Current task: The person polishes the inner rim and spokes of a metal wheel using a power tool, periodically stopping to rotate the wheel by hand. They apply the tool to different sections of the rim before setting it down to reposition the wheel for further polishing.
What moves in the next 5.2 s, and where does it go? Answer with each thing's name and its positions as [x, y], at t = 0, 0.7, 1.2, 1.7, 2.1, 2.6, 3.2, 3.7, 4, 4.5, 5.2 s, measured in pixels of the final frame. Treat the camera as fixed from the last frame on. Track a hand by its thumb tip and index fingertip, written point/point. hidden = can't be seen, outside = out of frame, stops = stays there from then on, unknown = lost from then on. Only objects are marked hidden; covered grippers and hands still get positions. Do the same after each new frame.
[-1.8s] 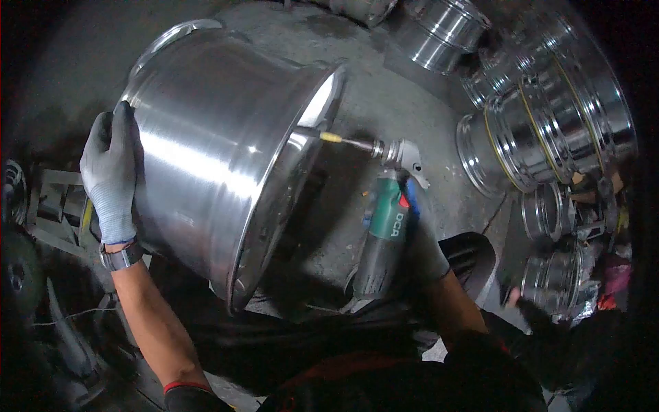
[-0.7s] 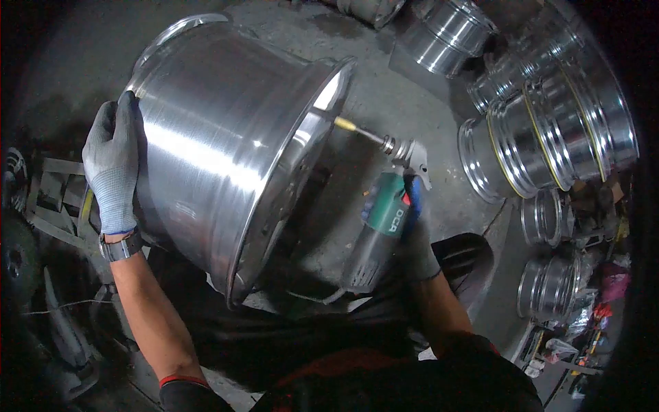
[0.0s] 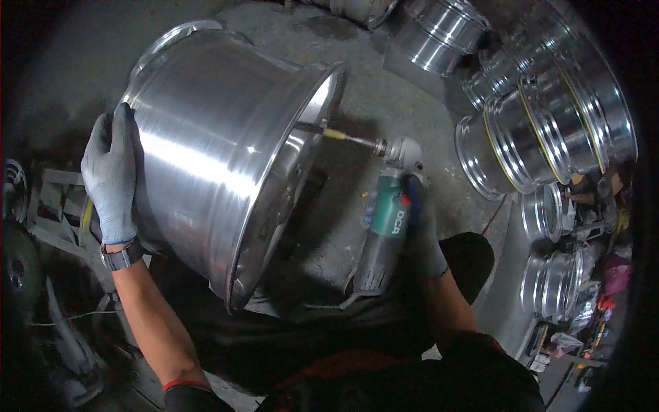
green and gray angle grinder: [388, 216] [384, 215] [384, 214] [384, 213] [398, 196] [398, 204] [401, 201] [398, 209] [400, 210] stops
large silver spoked wheel: [224, 165] [235, 148] [238, 136] [240, 125] [211, 169] [223, 170] stops
left hand: [120, 110]/[104, 114] [119, 113]/[109, 101] unknown
right hand: [416, 172]/[386, 169] [400, 173]/[385, 164] unknown

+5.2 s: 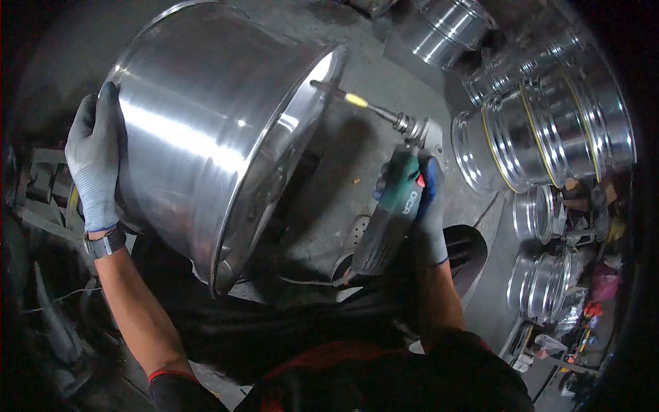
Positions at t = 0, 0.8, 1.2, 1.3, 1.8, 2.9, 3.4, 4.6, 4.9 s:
green and gray angle grinder: [399, 199] [386, 213] [395, 192] [387, 203] [370, 223] [359, 235] [356, 246] [343, 280] [347, 272]
left hand: [107, 89]/[96, 95] [106, 87]/[94, 90] [111, 85]/[96, 89] [109, 86]/[96, 90] [107, 88]/[94, 93] [101, 107]/[99, 105] [96, 132]/[102, 132] [97, 152]/[103, 148] [97, 152]/[105, 149]
right hand: [433, 155]/[397, 152] [407, 169]/[379, 171] [433, 150]/[394, 143] [421, 157]/[386, 154] [402, 180]/[369, 174] [389, 190]/[358, 187] [387, 200]/[353, 197] [369, 233]/[336, 236] [378, 225]/[342, 225]

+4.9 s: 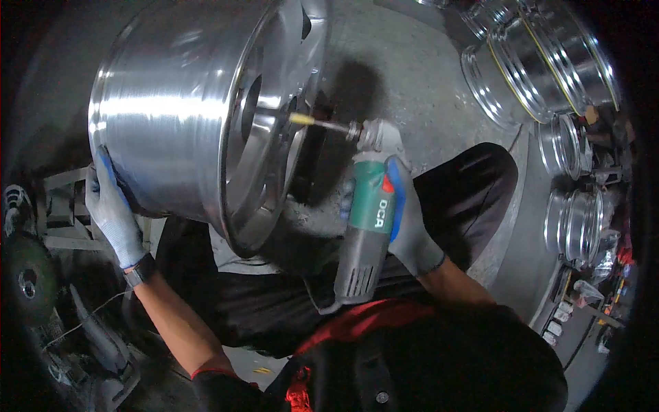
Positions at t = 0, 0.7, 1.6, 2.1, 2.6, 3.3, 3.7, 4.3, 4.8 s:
green and gray angle grinder: [372, 211] [372, 209] [374, 208] [376, 205] [386, 191] [375, 203] [382, 197] [383, 205] [380, 205]
right hand: [396, 154]/[358, 162] [404, 153]/[359, 158] [396, 152]/[364, 159] [398, 150]/[365, 158] [424, 136]/[373, 141] [399, 147]/[364, 151] [405, 146]/[369, 147] [424, 150]/[368, 154] [420, 150]/[366, 155]

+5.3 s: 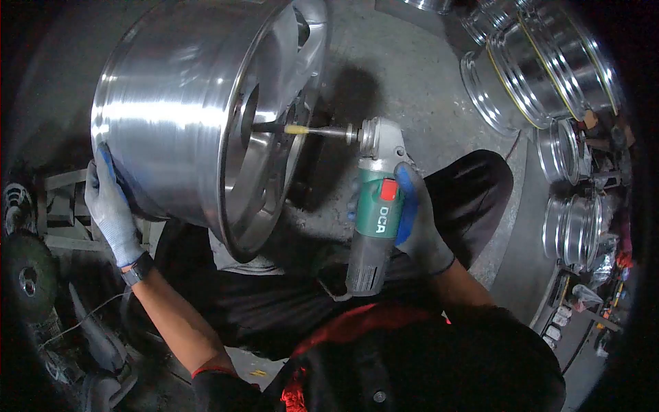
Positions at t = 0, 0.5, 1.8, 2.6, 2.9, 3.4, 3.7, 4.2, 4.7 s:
left hand: [100, 149]/[107, 148] [101, 150]/[106, 149] [103, 162]/[106, 155] [104, 160]/[106, 155] [104, 163]/[109, 158] [105, 162]/[107, 160] [104, 160]/[107, 156] [106, 161]/[107, 160] [106, 165]/[109, 163]
right hand: [410, 157]/[361, 167] [405, 155]/[363, 160] [390, 171]/[356, 173] [405, 170]/[357, 176] [411, 161]/[357, 168] [413, 156]/[358, 168] [416, 156]/[363, 165] [413, 160]/[361, 173] [418, 154]/[362, 161]

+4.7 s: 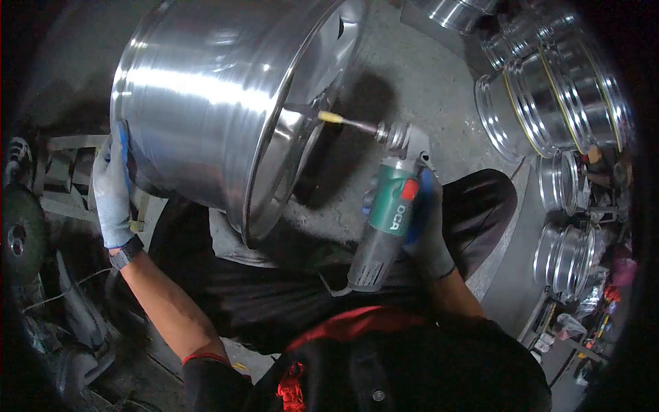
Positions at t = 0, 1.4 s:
right hand: [435, 164]/[380, 164] [432, 152]/[387, 150]

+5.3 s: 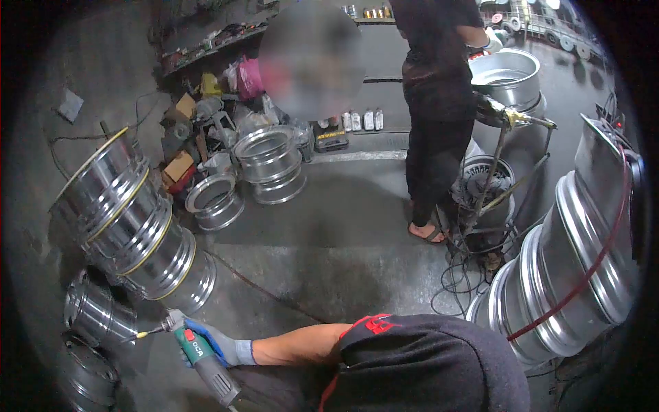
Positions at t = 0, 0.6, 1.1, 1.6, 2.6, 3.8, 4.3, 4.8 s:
green and gray angle grinder: hidden hidden hidden [201, 366] [201, 367] [201, 393] [202, 384] [190, 399]

